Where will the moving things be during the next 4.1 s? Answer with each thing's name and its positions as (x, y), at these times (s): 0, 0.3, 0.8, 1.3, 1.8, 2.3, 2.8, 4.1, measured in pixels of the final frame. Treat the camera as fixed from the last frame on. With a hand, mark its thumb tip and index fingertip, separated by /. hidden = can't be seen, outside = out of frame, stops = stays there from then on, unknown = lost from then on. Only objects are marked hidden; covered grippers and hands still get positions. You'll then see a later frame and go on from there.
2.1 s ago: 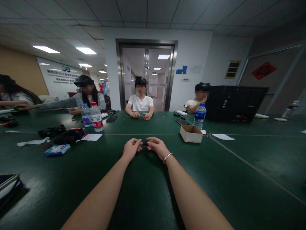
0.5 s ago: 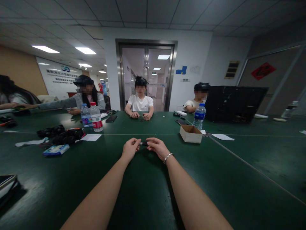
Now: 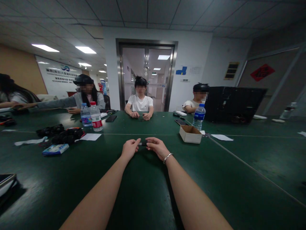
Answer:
left hand: (140, 139)/(138, 146) (142, 140)/(140, 143) (139, 138)/(140, 145) (143, 141)/(142, 142) (144, 144)/(142, 138) (141, 141)/(142, 141) (142, 143)/(141, 139) (141, 141)/(144, 142)

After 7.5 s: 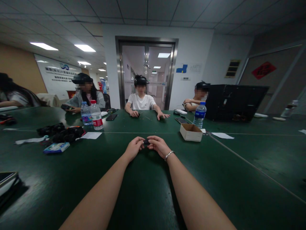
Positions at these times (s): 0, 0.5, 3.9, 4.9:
right hand: (148, 141)/(148, 139) (143, 149)/(143, 143) unknown

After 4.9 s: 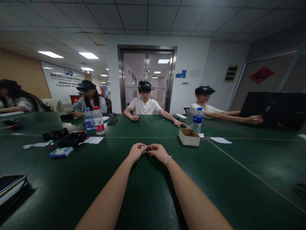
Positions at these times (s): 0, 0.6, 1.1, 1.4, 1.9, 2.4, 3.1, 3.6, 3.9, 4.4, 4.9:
right hand: (148, 154)/(147, 149) (150, 151)/(149, 146) (151, 149)/(150, 145) stops

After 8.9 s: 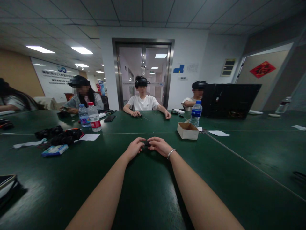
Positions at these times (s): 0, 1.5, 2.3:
left hand: (143, 142)/(145, 141) (146, 142)/(145, 143) (157, 155)/(160, 144)

